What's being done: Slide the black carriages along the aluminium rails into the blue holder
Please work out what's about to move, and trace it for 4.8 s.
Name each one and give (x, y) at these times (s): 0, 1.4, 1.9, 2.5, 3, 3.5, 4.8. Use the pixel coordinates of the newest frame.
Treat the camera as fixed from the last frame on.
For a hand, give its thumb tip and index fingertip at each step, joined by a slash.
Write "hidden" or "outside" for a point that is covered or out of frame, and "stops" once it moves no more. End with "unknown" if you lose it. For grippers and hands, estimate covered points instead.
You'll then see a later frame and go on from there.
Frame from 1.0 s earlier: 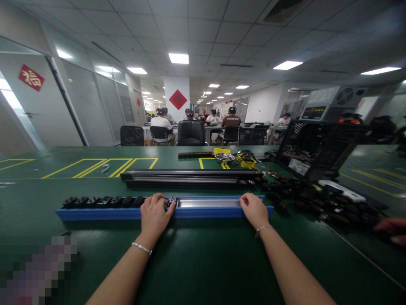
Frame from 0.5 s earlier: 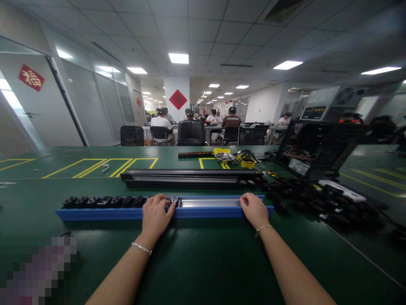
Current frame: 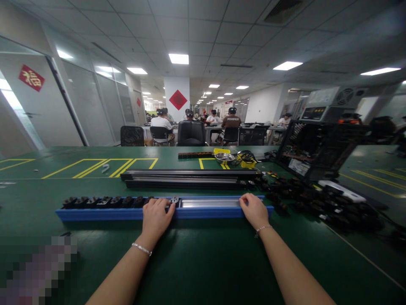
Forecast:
black carriage block: (174, 202) (181, 202) (184, 201) (186, 201) (187, 201) (188, 201) (192, 201)
left hand: (174, 204)/(170, 206) (177, 207)/(177, 205) (180, 209)/(180, 206) (181, 209)/(181, 205) (181, 209)/(182, 204) (182, 209)/(184, 204) (185, 213)/(187, 204)
right hand: (242, 199)/(242, 204) (243, 200)/(242, 203) (243, 199)/(242, 203) (242, 199)/(242, 203) (242, 199)/(242, 203) (226, 201)/(224, 203) (206, 216)/(197, 206)

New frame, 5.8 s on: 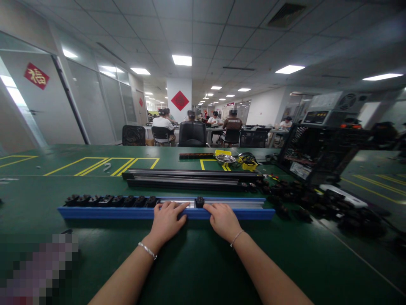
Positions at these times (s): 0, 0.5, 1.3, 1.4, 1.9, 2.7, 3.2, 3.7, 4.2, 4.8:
black carriage block: (199, 202) (201, 202) (204, 202) (205, 202) (207, 202) (209, 202) (213, 203) (215, 206) (218, 208) (219, 210)
left hand: (185, 215)/(189, 203) (185, 214)/(189, 203) (184, 214)/(188, 203) (184, 214)/(189, 203) (184, 214)/(189, 203) (184, 214)/(189, 203) (183, 212)/(188, 203) (184, 216)/(188, 208) (184, 219)/(188, 211) (184, 221)/(188, 215)
right hand: (212, 215)/(203, 207) (215, 215)/(205, 208) (217, 215)/(208, 208) (218, 216)/(208, 208) (220, 215)/(210, 208) (220, 214)/(214, 209) (221, 213)/(217, 210) (223, 214)/(221, 216) (223, 218)/(224, 220) (225, 217)/(227, 223)

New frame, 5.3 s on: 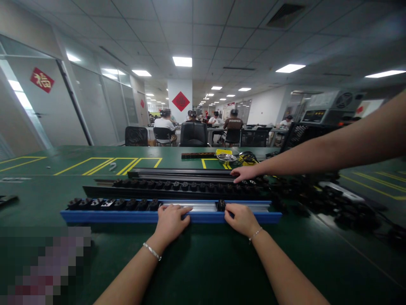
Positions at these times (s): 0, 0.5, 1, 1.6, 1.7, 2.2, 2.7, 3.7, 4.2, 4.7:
black carriage block: (221, 205) (222, 204) (224, 203) (224, 201) (224, 201) (225, 201) (228, 201) (230, 200) stops
right hand: (227, 211)/(227, 216) (229, 209)/(229, 215) (231, 209)/(231, 214) (231, 208)/(228, 211) (231, 207)/(229, 210) (232, 206)/(230, 209) (231, 203)/(233, 208) (227, 201)/(229, 198) stops

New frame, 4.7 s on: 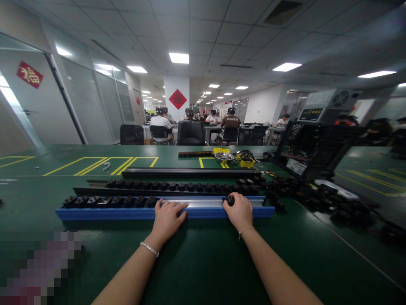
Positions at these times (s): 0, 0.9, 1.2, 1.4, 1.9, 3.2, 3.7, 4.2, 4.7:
black carriage block: (231, 201) (240, 200) (240, 200) (239, 200) (241, 200) (248, 199) (250, 199) (252, 199) (256, 199)
right hand: (228, 201)/(230, 199) (236, 201)/(238, 198) (236, 201)/(238, 198) (237, 201)/(238, 198) (237, 201)/(239, 197) (245, 201)/(248, 197) (247, 200)/(251, 198) (249, 201)/(252, 197) (252, 201)/(255, 197)

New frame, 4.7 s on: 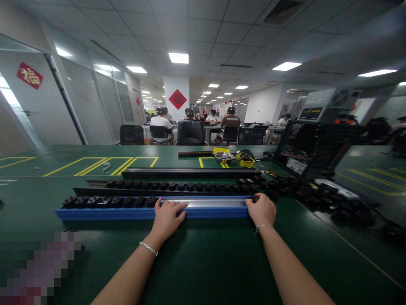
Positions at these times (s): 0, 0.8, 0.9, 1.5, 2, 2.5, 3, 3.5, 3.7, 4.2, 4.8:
black carriage block: (256, 198) (265, 198) (267, 199) (270, 198) (274, 199) (278, 200) (299, 206) stops
left hand: (185, 211)/(187, 206) (185, 211)/(187, 206) (185, 211)/(187, 206) (185, 211)/(187, 206) (185, 211)/(187, 206) (185, 211)/(187, 206) (184, 211)/(187, 206) (184, 209)/(187, 206) (183, 208)/(186, 206) (156, 201)/(154, 194) (156, 201)/(156, 195)
right hand: (251, 200)/(254, 197) (260, 199)/(264, 196) (260, 199)/(264, 196) (264, 199)/(268, 196) (267, 199)/(271, 197) (269, 199)/(276, 199) (290, 205)/(296, 205) (282, 197)/(281, 197) (247, 198)/(244, 192) (242, 202)/(235, 195) (242, 202)/(236, 196)

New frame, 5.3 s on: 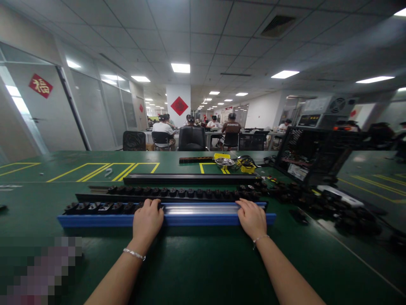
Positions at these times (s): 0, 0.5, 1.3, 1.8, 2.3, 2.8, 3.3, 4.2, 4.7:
black carriage block: (158, 207) (162, 206) (165, 207) (168, 207) (170, 208) (173, 208) (176, 208) (184, 208) (188, 208)
left hand: (159, 207)/(159, 201) (163, 207)/(163, 201) (166, 208)/(161, 207) (169, 209)/(164, 207) (172, 210)/(166, 208) (173, 210)/(168, 209) (173, 210)/(170, 210) (177, 214)/(176, 214) (180, 218)/(181, 214)

